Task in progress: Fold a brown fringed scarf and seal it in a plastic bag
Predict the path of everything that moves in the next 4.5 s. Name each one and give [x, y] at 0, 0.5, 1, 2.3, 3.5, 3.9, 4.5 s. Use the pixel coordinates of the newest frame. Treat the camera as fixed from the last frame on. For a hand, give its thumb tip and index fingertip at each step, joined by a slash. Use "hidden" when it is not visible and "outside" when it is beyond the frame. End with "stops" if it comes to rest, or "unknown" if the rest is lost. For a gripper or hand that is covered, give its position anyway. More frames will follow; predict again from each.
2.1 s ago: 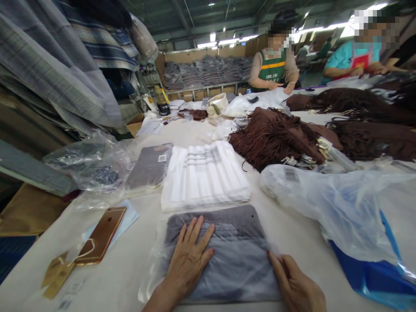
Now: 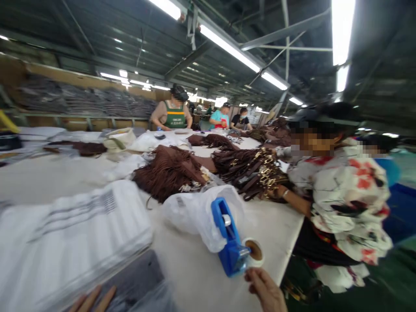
strip of clear tape: hidden hidden hidden hidden [248, 255] [236, 269] hidden

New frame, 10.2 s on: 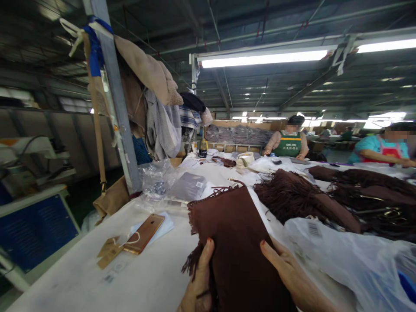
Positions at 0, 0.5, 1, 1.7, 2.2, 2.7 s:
brown fringed scarf: [234, 247] [236, 241] [243, 264] [246, 299] [257, 294] [247, 299]
left hand: [210, 245]/[217, 242] [211, 224]/[222, 223] [234, 244]/[232, 238] [248, 256]/[254, 271] [230, 305]/[233, 273] [191, 254]/[196, 258]
right hand: [262, 247]/[247, 235] [264, 237]/[249, 232] [258, 257]/[244, 261] [290, 295]/[259, 282] [273, 274]/[272, 281] [297, 298]/[307, 302]

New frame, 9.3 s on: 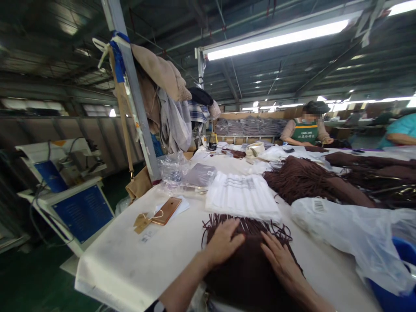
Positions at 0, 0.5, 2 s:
brown fringed scarf: [248, 263] [250, 250] [249, 261]
left hand: [242, 238]/[237, 221] [220, 222]/[223, 231] unknown
right hand: [265, 247]/[260, 236] [286, 233]/[288, 244] [268, 295]/[257, 264]

